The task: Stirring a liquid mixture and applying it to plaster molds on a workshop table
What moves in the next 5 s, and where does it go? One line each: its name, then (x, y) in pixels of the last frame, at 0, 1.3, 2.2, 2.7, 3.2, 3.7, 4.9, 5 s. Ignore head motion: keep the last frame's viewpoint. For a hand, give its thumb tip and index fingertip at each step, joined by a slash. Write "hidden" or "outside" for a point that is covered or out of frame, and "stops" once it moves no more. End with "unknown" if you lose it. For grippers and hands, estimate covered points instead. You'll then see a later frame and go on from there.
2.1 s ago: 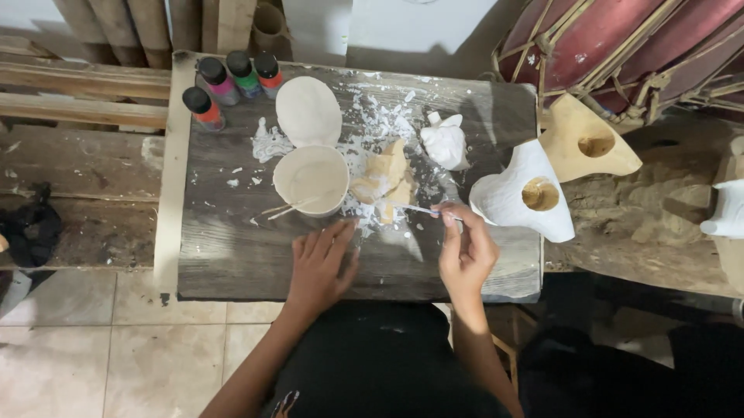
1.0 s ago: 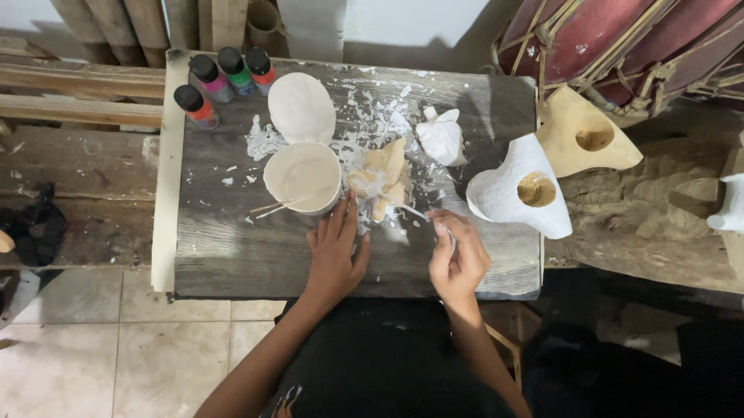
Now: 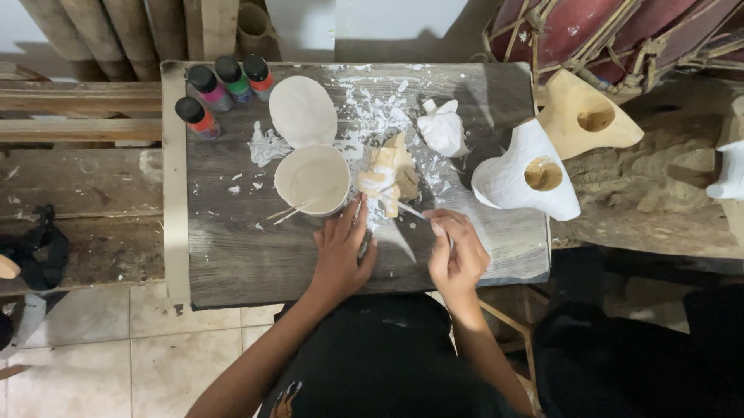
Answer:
thin white paintbrush: (412, 210) (416, 199) (422, 173) (426, 158) (424, 183) (423, 183) (433, 170) (432, 158)
right hand: (438, 223)/(430, 222) (445, 205)/(436, 206) (454, 184)/(447, 181) (451, 167)/(444, 166) (459, 192)/(452, 187) (446, 194)/(437, 192) (451, 172)/(440, 167) (451, 162)/(440, 158)

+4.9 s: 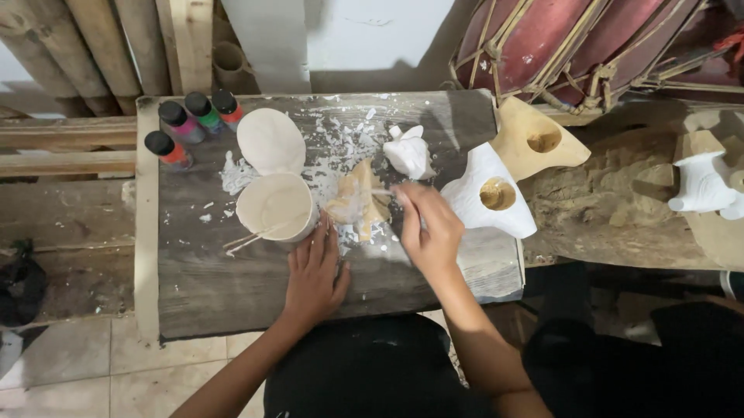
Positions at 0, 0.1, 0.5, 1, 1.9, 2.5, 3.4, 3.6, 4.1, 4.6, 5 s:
thin white paintbrush: (385, 193) (383, 182) (389, 231) (401, 210) (369, 209) (375, 201) (343, 212) (294, 206) (308, 222) (340, 237) (374, 228)
white cup of liquid mixture: (277, 207) (277, 207) (277, 207) (277, 207) (277, 207) (277, 207) (277, 207) (277, 207) (279, 220) (303, 217) (314, 214)
left hand: (347, 266)/(335, 229) (346, 265)/(335, 228) (347, 265)/(335, 226) (346, 266)/(340, 229) (344, 265)/(336, 227) (343, 268)/(336, 226) (324, 299)/(313, 280) (305, 258)/(220, 219) (298, 242)/(226, 226) (314, 226)/(259, 236) (325, 237)/(278, 192)
right hand: (403, 194)/(392, 190) (401, 185)/(391, 181) (410, 238)/(402, 235) (428, 213)/(420, 210) (395, 213)/(388, 211) (411, 200)/(405, 196) (371, 211)/(374, 205) (313, 206)/(313, 204) (325, 238)/(321, 231) (354, 241)/(349, 238) (424, 226)/(413, 226)

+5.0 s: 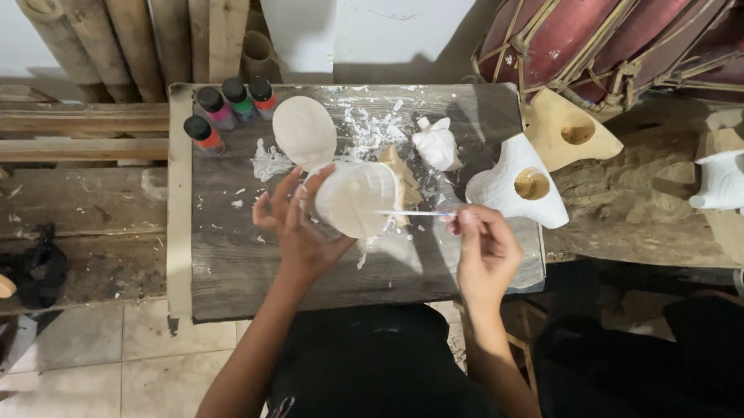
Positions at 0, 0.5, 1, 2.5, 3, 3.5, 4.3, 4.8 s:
thin white paintbrush: (416, 214) (434, 205) (411, 195) (399, 197) (400, 204) (394, 195) (389, 187) (395, 188)
white cup of liquid mixture: (355, 200) (330, 193) (316, 194) stops
left hand: (362, 223)/(323, 177) (347, 220)/(300, 179) (343, 226)/(285, 186) (327, 256)/(292, 241) (361, 260)/(359, 222) (373, 251)/(362, 205) (376, 248)/(359, 201) (377, 245)/(360, 201)
right hand: (466, 213)/(455, 212) (515, 215)/(506, 213) (456, 197)/(447, 198) (434, 202)/(424, 203) (438, 211)/(430, 209) (426, 196)/(418, 198) (418, 179)/(411, 184) (423, 182)/(416, 185)

